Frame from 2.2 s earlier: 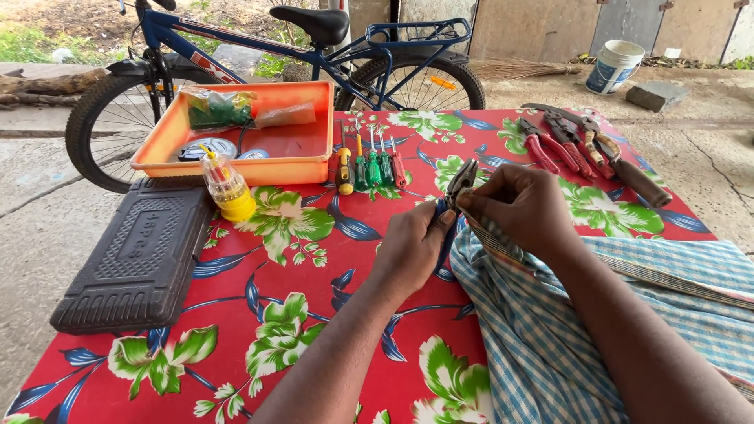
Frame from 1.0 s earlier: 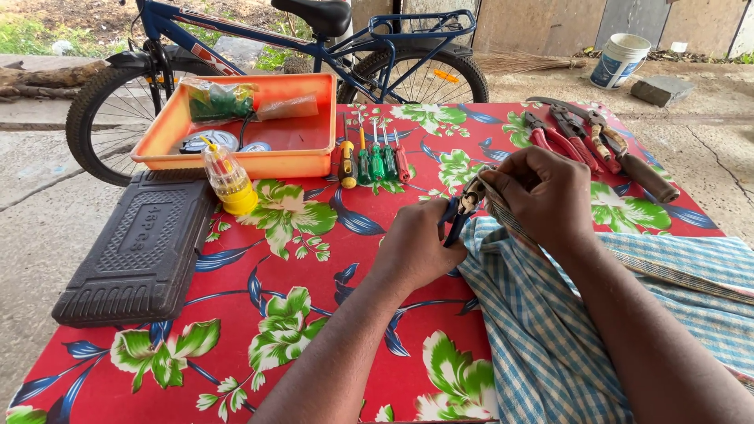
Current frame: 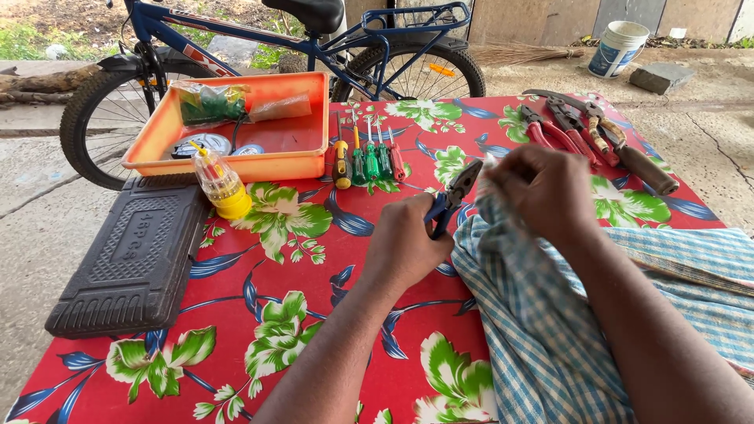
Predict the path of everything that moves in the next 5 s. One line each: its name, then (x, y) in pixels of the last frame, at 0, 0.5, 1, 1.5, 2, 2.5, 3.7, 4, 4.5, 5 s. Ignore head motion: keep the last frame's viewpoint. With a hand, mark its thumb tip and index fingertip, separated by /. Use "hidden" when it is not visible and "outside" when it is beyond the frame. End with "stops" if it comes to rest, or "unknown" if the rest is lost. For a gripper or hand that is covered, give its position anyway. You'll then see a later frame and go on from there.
blue-handled pliers: (451, 200) (446, 215) (437, 218) (436, 226) (441, 225) (431, 200) (408, 199) (404, 195) (413, 208) (418, 209)
blue checked cloth: (565, 316) (559, 317) (562, 314) (568, 319) (572, 313) (573, 304) (562, 296) (565, 291) (578, 302) (591, 294)
left hand: (444, 234)/(431, 225) (419, 223)/(426, 203) (416, 231)/(415, 208) (435, 229)/(428, 220) (440, 232)/(429, 222) (448, 217)/(437, 205) (404, 183)/(409, 190) (425, 188)/(412, 195) (410, 205)/(417, 192) (412, 195)/(418, 200)
right hand: (492, 174)/(503, 171) (483, 188)/(485, 179) (492, 216)/(484, 201) (462, 236)/(445, 214) (480, 223)/(466, 205) (514, 177)/(507, 167) (527, 122)/(509, 144) (472, 170)/(452, 165) (426, 208)/(430, 192) (435, 208)/(440, 211)

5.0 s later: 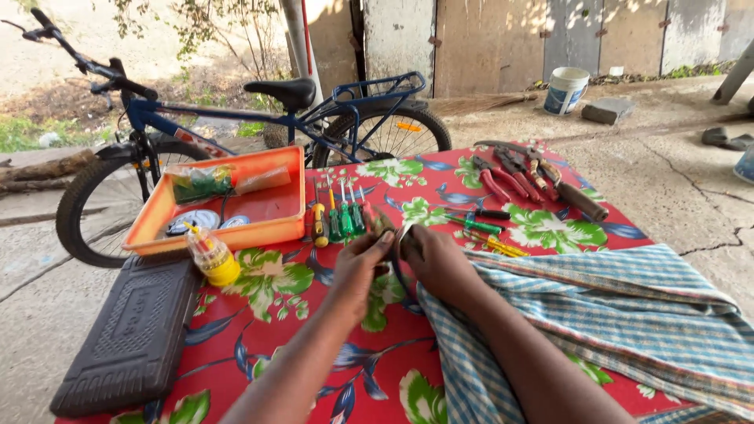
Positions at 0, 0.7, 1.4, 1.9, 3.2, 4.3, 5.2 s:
blue-handled pliers: (392, 250) (378, 254) (358, 247) (372, 255) (373, 247) (364, 247) (363, 241)
blue checked cloth: (554, 312) (558, 303) (571, 311) (568, 309) (555, 310) stops
left hand: (385, 238)/(392, 241) (366, 236)/(376, 244) (341, 232)/(348, 242) (365, 237)/(369, 251) (367, 230)/(372, 237) (359, 238)/(366, 242) (351, 232)/(352, 242)
right hand: (407, 248)/(413, 249) (388, 252)/(398, 251) (403, 249)/(405, 252) (385, 258)/(398, 257) (390, 246)/(388, 257) (377, 266)/(383, 251) (376, 261)/(389, 260)

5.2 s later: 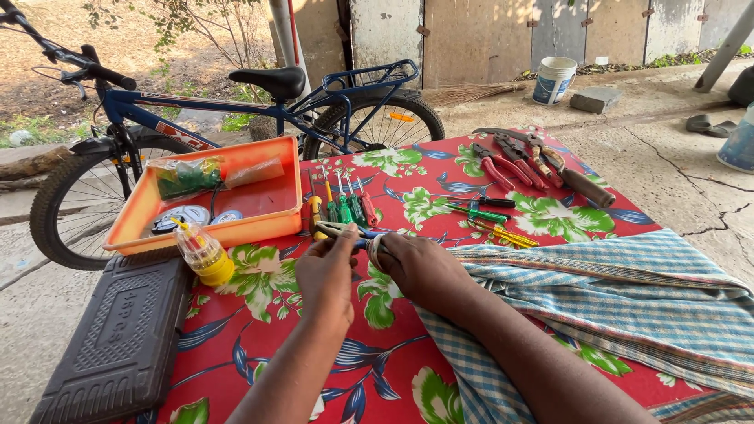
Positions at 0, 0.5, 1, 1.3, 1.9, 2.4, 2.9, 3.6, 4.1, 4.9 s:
blue-handled pliers: (363, 237) (367, 236) (339, 232) (339, 239) (372, 253) (352, 241) (351, 238) (338, 232) (348, 235) (418, 195)
blue checked cloth: (565, 306) (566, 302) (562, 305) (563, 303) (543, 318) stops
left hand: (350, 227)/(351, 238) (360, 228)/(362, 242) (314, 220)/(325, 232) (312, 223)/(328, 238) (355, 227)/(368, 244) (330, 221)/(346, 235) (327, 215)/(341, 229) (308, 210)/(326, 225) (331, 209)/(342, 234) (401, 280)/(403, 267)
right hand: (378, 257)/(391, 255) (376, 261)/(391, 254) (385, 260)/(387, 252) (409, 228)/(407, 214) (387, 255)/(390, 249) (387, 256)/(386, 242) (392, 255)/(392, 240) (378, 272)/(396, 256) (366, 288)/(386, 247) (411, 214)/(429, 231)

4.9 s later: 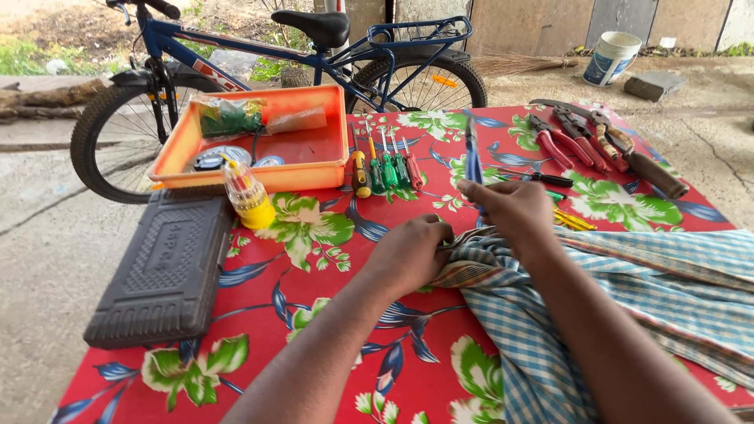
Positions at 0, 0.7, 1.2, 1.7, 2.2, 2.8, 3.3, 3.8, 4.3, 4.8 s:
blue-handled pliers: (474, 167) (506, 137) stops
blue checked cloth: (601, 306) (547, 297) (571, 308) (566, 305) (567, 302) (584, 294) (578, 295) (580, 295) (583, 297) (572, 301)
small black screwdriver: (542, 178) (542, 178) (542, 178) (535, 174) (544, 157) (435, 202) (458, 217) (474, 217) (481, 218) (498, 177)
left hand: (447, 252)/(449, 239) (442, 249)/(447, 239) (440, 246)/(444, 239) (436, 240)/(441, 237) (448, 214)/(430, 223) (428, 220)/(422, 204) (422, 206)/(416, 204) (421, 207)/(407, 198) (418, 206)/(409, 198) (445, 246)/(450, 235)
right hand: (465, 186)/(479, 206) (518, 152)/(563, 144) (575, 225)/(580, 216) (564, 197)/(563, 184) (551, 171)/(563, 162) (447, 222)/(446, 209) (468, 240)/(460, 225) (473, 238)/(469, 220) (483, 239)/(483, 220) (498, 189)/(508, 183)

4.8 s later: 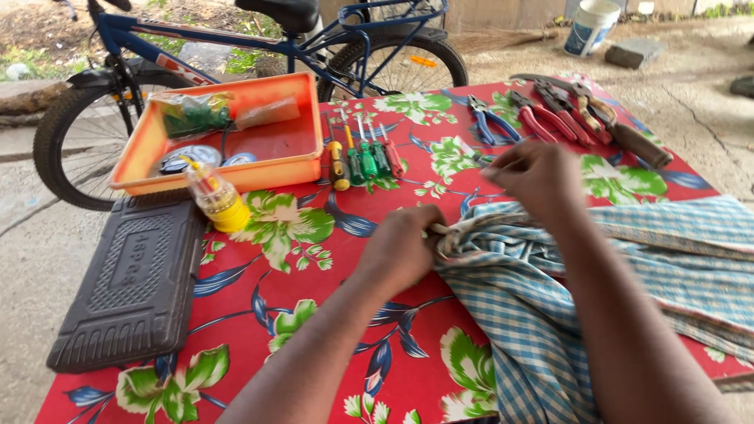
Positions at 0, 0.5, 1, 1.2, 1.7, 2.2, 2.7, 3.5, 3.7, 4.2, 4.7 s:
blue checked cloth: (571, 289) (564, 307) (575, 276) (590, 272) (588, 280) (588, 282) (572, 287) (562, 284) (568, 286) (571, 289) (579, 287)
small black screwdriver: (485, 164) (413, 158) (408, 152) (410, 162) stops
translucent yellow screwdriver: (551, 186) (551, 186) (551, 186) (551, 186) (550, 188) (499, 158) (492, 182) (479, 225) (483, 218) (487, 225) (489, 219)
left hand: (435, 239)/(440, 228) (461, 265)/(467, 247) (482, 276)/(494, 266) (455, 256)/(472, 241) (447, 244)/(449, 237) (446, 219)/(446, 216) (434, 211)/(414, 194) (439, 208)/(444, 216) (435, 206)/(442, 217) (432, 208)/(440, 217) (428, 209)/(431, 218)
right hand: (487, 175)/(497, 168) (428, 174)/(422, 168) (418, 176)/(417, 165) (420, 189)/(415, 172) (555, 192)/(563, 177) (505, 183)/(506, 176) (475, 228)/(472, 218) (486, 237)/(474, 222) (499, 236)/(485, 220) (500, 238)/(485, 218) (496, 207)/(477, 205)

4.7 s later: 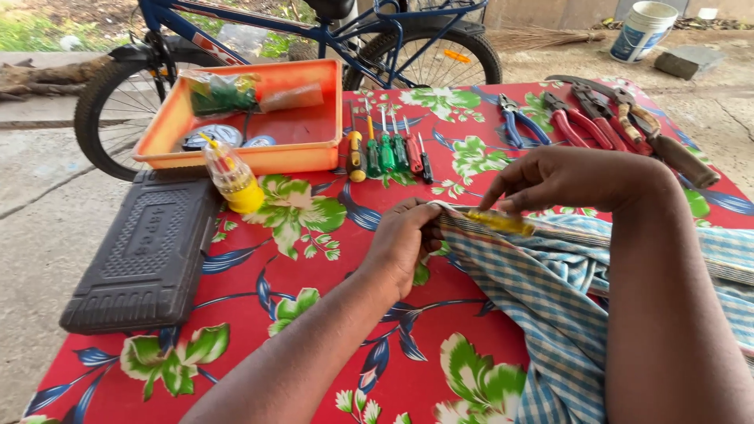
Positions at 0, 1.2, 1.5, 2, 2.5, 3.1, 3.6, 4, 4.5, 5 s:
translucent yellow screwdriver: (492, 220) (506, 197) (491, 138) (427, 158) (427, 164) (421, 152) stops
slim green tester screwdriver: (524, 173) (524, 173) (524, 173) (524, 173) (524, 173) (524, 173) (524, 173) (524, 173) (489, 163) (485, 215)
left hand: (434, 206)/(436, 215) (439, 204)/(445, 218) (477, 247)/(467, 245) (478, 265)/(468, 255) (476, 266)/(468, 256) (477, 265)/(468, 256) (475, 267)/(467, 257) (472, 246)/(467, 246) (438, 201)/(449, 215) (444, 205)/(445, 216)
right hand: (503, 209)/(485, 206) (530, 193)/(523, 184) (500, 132)/(510, 132) (440, 176)/(448, 165) (430, 191)/(428, 165) (425, 177)/(425, 157) (433, 179)/(434, 155) (549, 175)/(554, 160) (503, 178)/(504, 173) (483, 235)/(482, 219)

